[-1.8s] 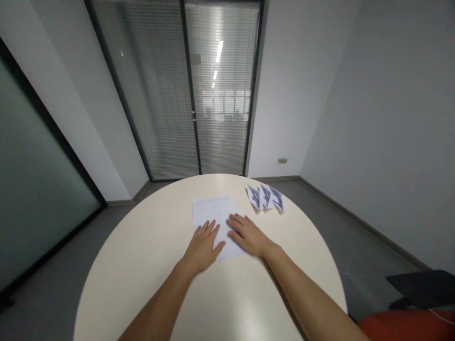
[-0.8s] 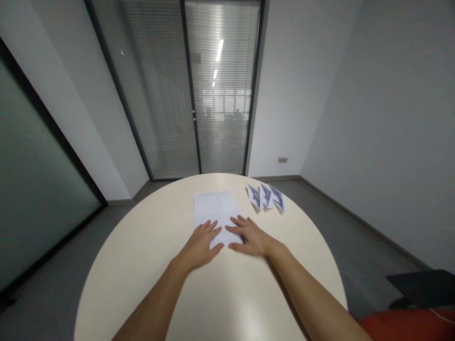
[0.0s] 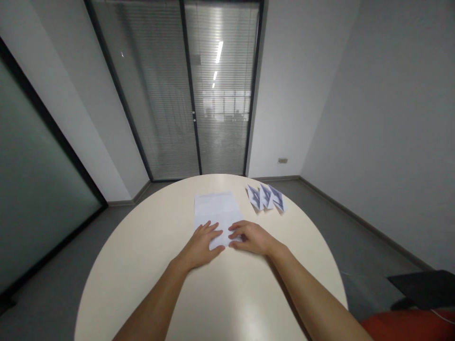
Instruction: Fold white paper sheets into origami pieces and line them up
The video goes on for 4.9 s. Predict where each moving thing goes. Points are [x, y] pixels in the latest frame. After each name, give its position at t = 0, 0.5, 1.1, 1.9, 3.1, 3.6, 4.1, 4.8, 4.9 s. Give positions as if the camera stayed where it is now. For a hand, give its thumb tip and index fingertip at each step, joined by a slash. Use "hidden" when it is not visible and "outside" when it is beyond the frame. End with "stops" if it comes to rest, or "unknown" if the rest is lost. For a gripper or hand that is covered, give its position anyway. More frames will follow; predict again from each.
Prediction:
left hand: [223, 248]/[223, 232] [219, 236]/[221, 238] [213, 229]/[214, 232] [203, 216]/[204, 218] [201, 217]/[194, 209] [203, 220]/[198, 212] [203, 218]/[199, 215] [201, 223]/[197, 215] [201, 224]/[197, 215]
right hand: [232, 245]/[229, 238] [235, 241]/[232, 239] [236, 228]/[235, 230] [243, 217]/[243, 206] [245, 215]/[245, 202] [247, 212]/[249, 202] [245, 214]/[247, 208] stops

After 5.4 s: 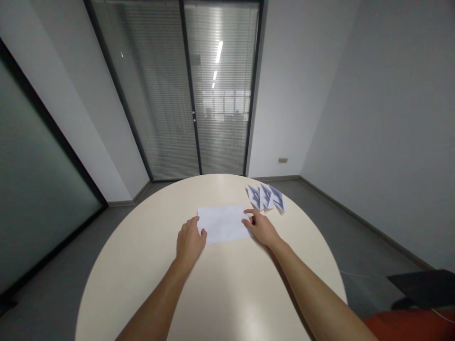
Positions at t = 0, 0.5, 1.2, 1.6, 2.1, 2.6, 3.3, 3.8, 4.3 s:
white paper sheet: [224, 224] [227, 230] [229, 235] [225, 230] [226, 231] [222, 225] [221, 221] [223, 221] [226, 218]
left hand: [201, 229]/[199, 218] [219, 237]/[221, 226] [222, 242]/[224, 228] [222, 239]/[220, 224] [224, 246]/[224, 226] [223, 244]/[220, 227] [220, 234]/[222, 235] [214, 226]/[217, 227] [207, 217]/[208, 218]
right hand: [244, 220]/[244, 213] [241, 220]/[238, 214] [240, 228]/[240, 215] [231, 238]/[225, 224] [236, 231]/[231, 222] [233, 239]/[229, 230] [232, 236]/[229, 233] [239, 223]/[238, 224] [244, 213]/[245, 209]

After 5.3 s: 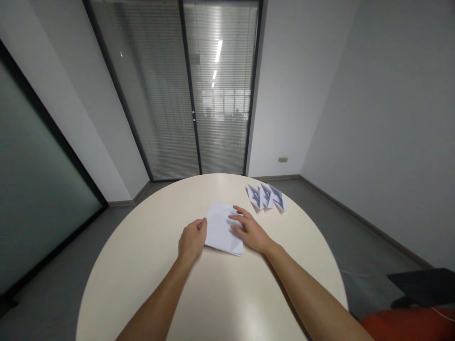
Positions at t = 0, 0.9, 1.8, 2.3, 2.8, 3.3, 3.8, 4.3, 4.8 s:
white paper sheet: [223, 229] [224, 242] [224, 237] [221, 232] [218, 229] [221, 227] stops
left hand: [205, 220]/[208, 226] [217, 236]/[219, 225] [216, 236]/[212, 222] [211, 232]/[209, 220] [196, 229]/[198, 217] [211, 233]/[211, 223] [216, 235]/[216, 224] [215, 237]/[215, 225] [218, 242]/[222, 237]
right hand: [233, 227]/[229, 218] [227, 241]/[220, 229] [235, 230]/[227, 221] [228, 259]/[221, 230] [230, 256]/[223, 229] [233, 252]/[226, 229] [234, 248]/[223, 236] [237, 241]/[231, 239] [234, 235]/[231, 237]

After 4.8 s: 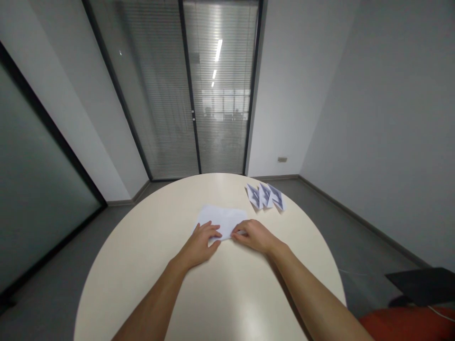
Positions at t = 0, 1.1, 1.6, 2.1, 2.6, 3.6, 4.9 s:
right hand: [234, 235]/[231, 237] [235, 231]/[228, 214] [229, 235]/[228, 221] [230, 234]/[232, 218] [232, 233]/[234, 217] [230, 239]/[228, 220] [230, 236]/[225, 230]

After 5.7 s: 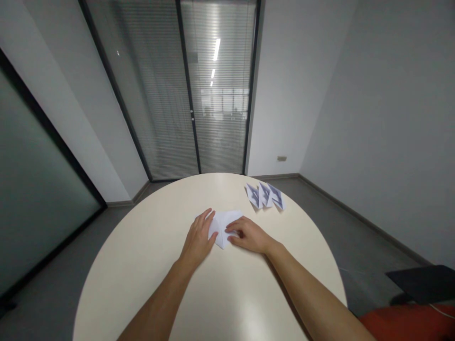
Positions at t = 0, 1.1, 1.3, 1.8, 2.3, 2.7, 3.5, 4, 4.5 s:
white paper sheet: [223, 227] [223, 229] [223, 230] [220, 233] [223, 232] [225, 231] [230, 230] [227, 236] [227, 237]
left hand: [214, 231]/[217, 213] [223, 250]/[226, 232] [223, 249]/[227, 232] [211, 233]/[211, 224] [216, 236]/[213, 226] [222, 241]/[225, 233] [213, 239]/[223, 236] [214, 234]/[218, 226] [225, 246]/[223, 229]
right hand: [229, 239]/[224, 232] [230, 236]/[223, 234] [231, 237]/[224, 233] [229, 242]/[224, 236] [230, 238]/[225, 233] [231, 232]/[226, 230] [233, 231]/[230, 227] [234, 238]/[229, 231] [232, 238]/[228, 226]

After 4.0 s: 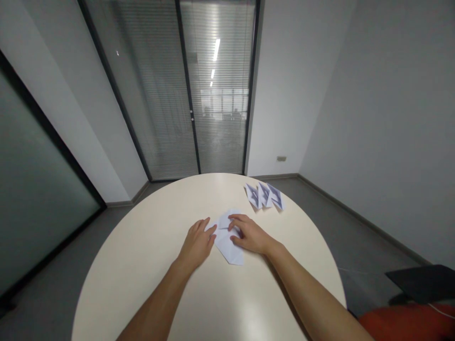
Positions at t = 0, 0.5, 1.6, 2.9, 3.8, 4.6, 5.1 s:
left hand: [214, 234]/[218, 227] [225, 246]/[223, 230] [221, 242]/[224, 234] [224, 255]/[234, 240] [223, 243]/[224, 233] [213, 234]/[216, 230] [212, 233]/[215, 229]
right hand: [234, 239]/[229, 232] [232, 238]/[228, 226] [230, 243]/[228, 229] [231, 241]/[227, 223] [231, 245]/[228, 231] [235, 227]/[232, 229] [232, 234]/[224, 228]

